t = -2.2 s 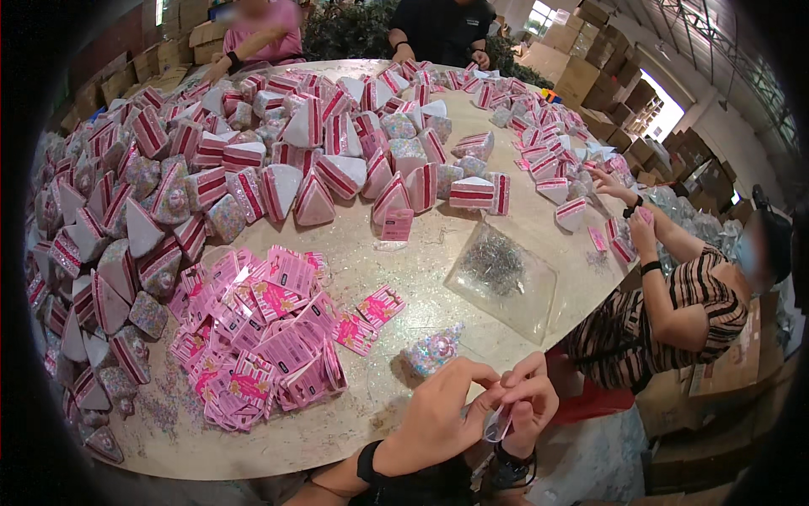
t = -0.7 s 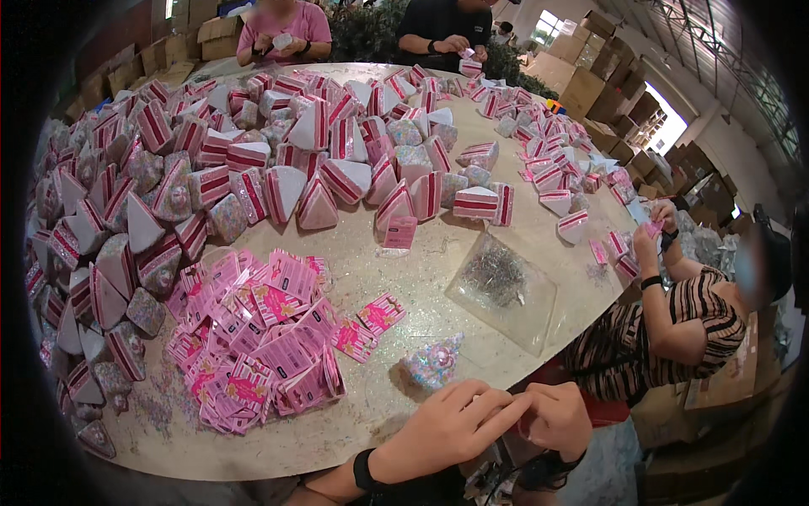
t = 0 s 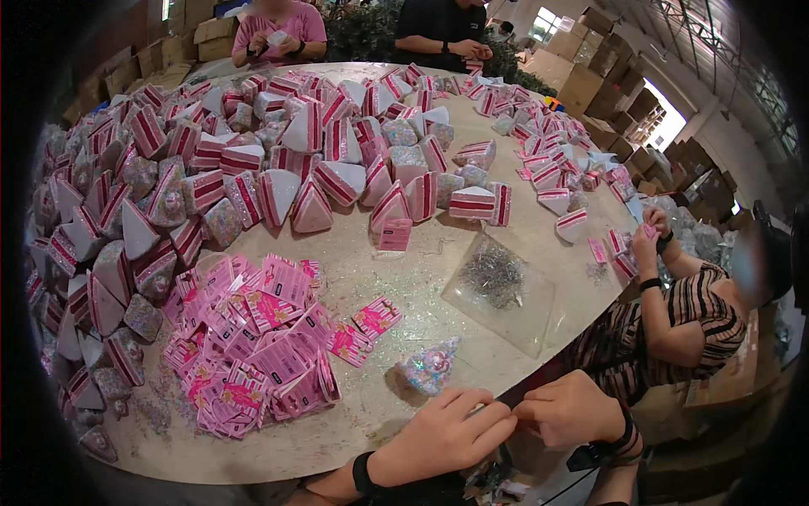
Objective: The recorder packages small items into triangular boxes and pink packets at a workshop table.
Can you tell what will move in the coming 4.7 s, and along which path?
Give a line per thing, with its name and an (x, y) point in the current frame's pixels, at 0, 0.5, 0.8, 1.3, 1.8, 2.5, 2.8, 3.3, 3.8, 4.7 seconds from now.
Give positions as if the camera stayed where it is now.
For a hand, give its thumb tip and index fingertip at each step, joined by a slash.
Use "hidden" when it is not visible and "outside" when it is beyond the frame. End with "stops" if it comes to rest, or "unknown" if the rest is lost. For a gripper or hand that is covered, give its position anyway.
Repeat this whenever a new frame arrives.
pink hang tag: hidden hidden hidden (481, 420) (498, 421) hidden hidden hidden hidden hidden
left hand: (494, 431)/(511, 418) (473, 400)/(461, 394) (456, 395)/(449, 395) (480, 382)/(463, 359) (502, 418)/(509, 391) (485, 398)/(457, 403) (486, 398)/(451, 401) (435, 401)/(418, 350) (427, 383)/(421, 359) (432, 404)/(420, 355)
right hand: (534, 422)/(519, 417) (489, 399)/(482, 384) (459, 400)/(469, 386) (516, 375)/(522, 367) (512, 396)/(514, 395) (490, 392)/(497, 385) (488, 395)/(494, 393) (460, 354)/(462, 349) (456, 365)/(458, 358) (464, 385)/(463, 375)

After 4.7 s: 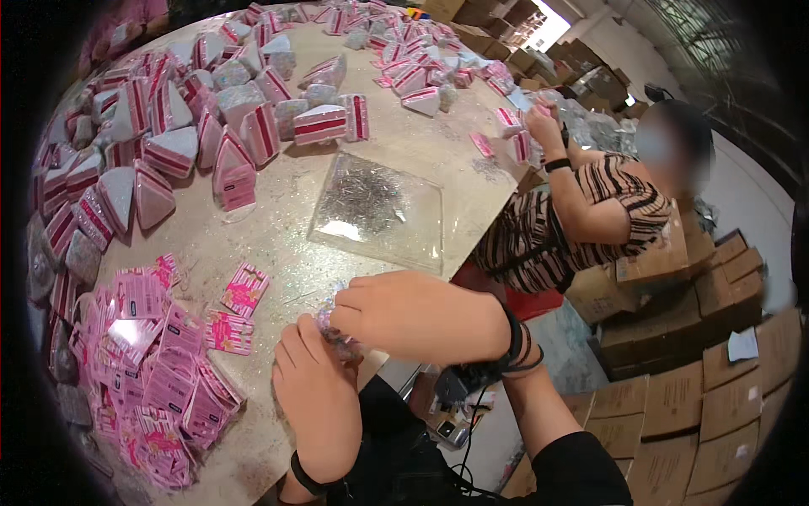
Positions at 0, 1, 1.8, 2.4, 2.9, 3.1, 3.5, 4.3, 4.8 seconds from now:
glittery cake-slice ornament: (334, 329) (472, 127) (412, 102) stops
pink hang tag: hidden (482, 127) (431, 134) stops
glittery cake-slice ornament: (231, 159) (231, 159) (231, 159) (235, 169) (324, 230) (295, 293) (296, 285) (324, 332) (324, 332)
pink hang tag: (238, 188) (238, 188) (238, 188) (243, 196) (317, 278) (298, 350) (313, 336) (348, 329) (362, 329)
clear plastic tray of pins: (378, 211) (378, 211) (378, 211) (378, 211) (378, 211) (378, 211) (378, 211) (379, 206) (391, 235)
left hand: (349, 361)/(310, 315) (380, 363)/(312, 295) (379, 371)/(357, 322) (374, 363)/(351, 316) (355, 339)/(295, 311) (348, 345)/(261, 307) (332, 334)/(281, 312) (323, 342)/(308, 295) (338, 340)/(339, 297)
right hand: (368, 336)/(363, 324) (470, 124)/(474, 108) (399, 191)/(397, 186) (243, 177)/(239, 127) (348, 249)/(377, 169) (330, 317)/(355, 221) (333, 293)/(332, 229) (383, 263)/(389, 243) (397, 249)/(405, 231)

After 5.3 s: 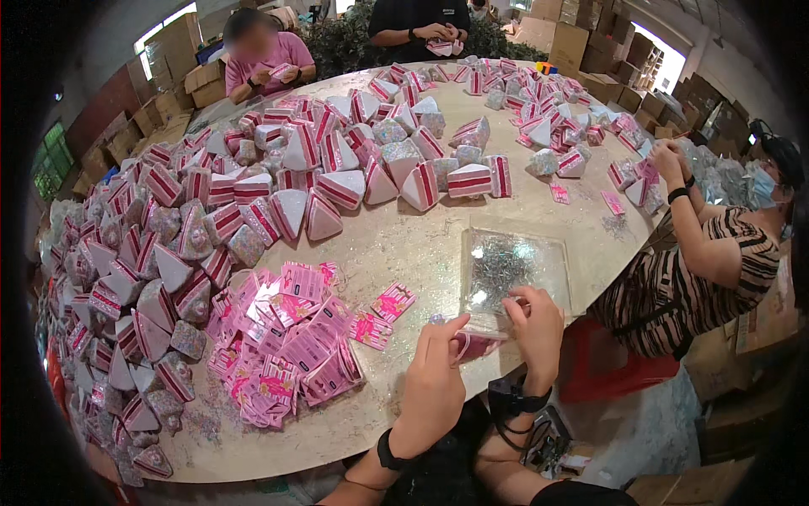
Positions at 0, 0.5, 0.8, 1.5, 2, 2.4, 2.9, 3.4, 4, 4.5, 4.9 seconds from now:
pink hang tag: (477, 345) (472, 376) (492, 414) (475, 389) (469, 302) (485, 306) (499, 294) (490, 305) (538, 368) (540, 366) (509, 329)
left hand: (452, 347)/(465, 315) (456, 344)/(463, 328) (486, 370)/(495, 353) (446, 347)/(447, 323) (435, 341)/(441, 333) (451, 348)/(461, 315) (460, 349)/(456, 324) (473, 356)/(473, 339) (518, 403)/(529, 367) (507, 395)/(501, 384) (492, 407)/(502, 403)
right hand: (511, 300)/(515, 299) (520, 291)/(523, 292) (534, 280)/(539, 280) (556, 294)/(545, 301) (539, 302)/(532, 309) (499, 318)/(509, 316) (528, 284)/(531, 288) (499, 284)/(504, 288) (608, 340)/(579, 348) (616, 335)/(590, 345) (532, 310)/(529, 316)

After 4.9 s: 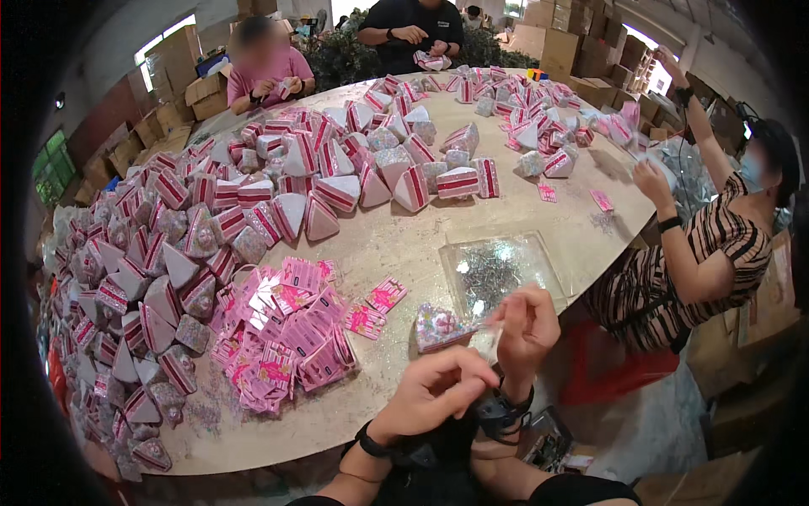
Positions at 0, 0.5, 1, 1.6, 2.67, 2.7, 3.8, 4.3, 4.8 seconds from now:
pink hang tag: (497, 318) (404, 335) (399, 324) (435, 316) hidden hidden hidden hidden (476, 327)
left hand: (478, 387)/(489, 384) (446, 356)/(446, 319) (439, 346)/(445, 321) (440, 350)/(433, 338) (401, 336)/(397, 335) (403, 337)/(400, 334) (426, 338)/(416, 340) (402, 328)/(394, 323) (429, 348)/(414, 311)
right hand: (516, 296)/(514, 303) (474, 328)/(478, 329) (454, 330)/(465, 326) (440, 333)/(446, 333) (415, 327)/(406, 315) (417, 324)/(410, 312) (450, 349)/(447, 338) (423, 340)/(428, 326) (471, 324)/(468, 313)

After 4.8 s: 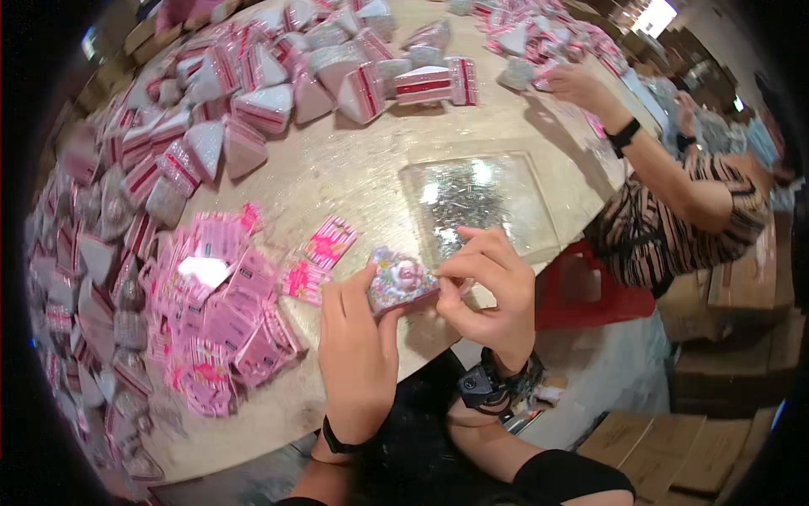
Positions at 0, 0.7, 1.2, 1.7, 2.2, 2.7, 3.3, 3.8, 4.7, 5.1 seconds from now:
glittery cake-slice ornament: (401, 281) (408, 287) (415, 290) (418, 289) (413, 285) (382, 301) (410, 274) (442, 365) hidden hidden
pink hang tag: (458, 291) (446, 312) (439, 319) (442, 320) (439, 320) hidden hidden (500, 366) hidden hidden
left hand: (393, 314)/(371, 267) (410, 323)/(382, 282) (410, 323)/(370, 254) (415, 321)/(366, 249) (413, 319)/(359, 244) (364, 325)/(359, 269) (380, 305)/(391, 261) (378, 293)/(286, 220) (386, 314)/(339, 241) (253, 337)/(196, 298)
right hand: (451, 285)/(448, 274) (463, 299)/(451, 294) (452, 309)/(447, 299) (455, 305)/(449, 294) (454, 302)/(448, 291) (407, 319)/(419, 300) (411, 316)/(430, 307) (489, 298)/(479, 306) (466, 226)/(479, 209) (465, 239)/(470, 239)

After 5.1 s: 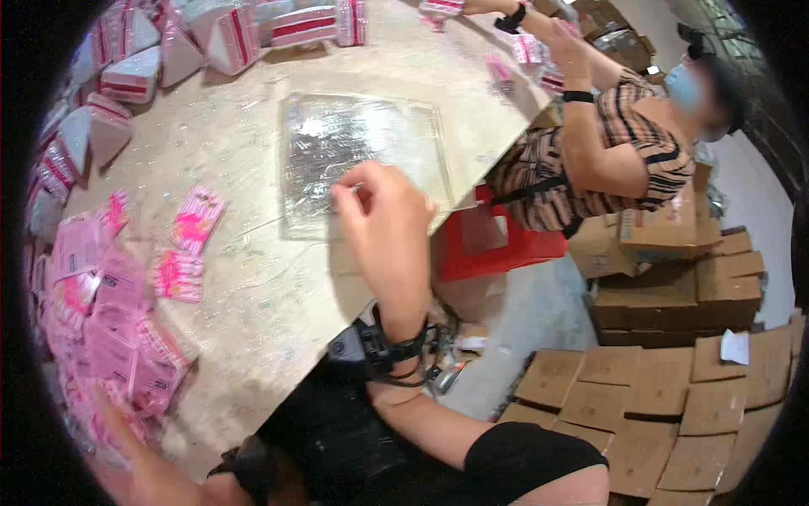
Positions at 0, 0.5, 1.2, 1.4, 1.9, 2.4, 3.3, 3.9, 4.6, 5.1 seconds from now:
pink hang tag: hidden (71, 387) (222, 356) (204, 364) (167, 383) (131, 401) hidden hidden (257, 325) hidden
pink hang tag: hidden (89, 388) (322, 407) (277, 304) (235, 348) stops
right hand: (340, 186)/(347, 187) (331, 182)/(341, 179) (343, 180)/(349, 174) (352, 153)/(356, 146) (398, 147)/(397, 130) (321, 209)/(305, 197) (267, 282)/(241, 266) (239, 260)/(239, 230) (249, 306)/(225, 292) (276, 327)/(243, 224)

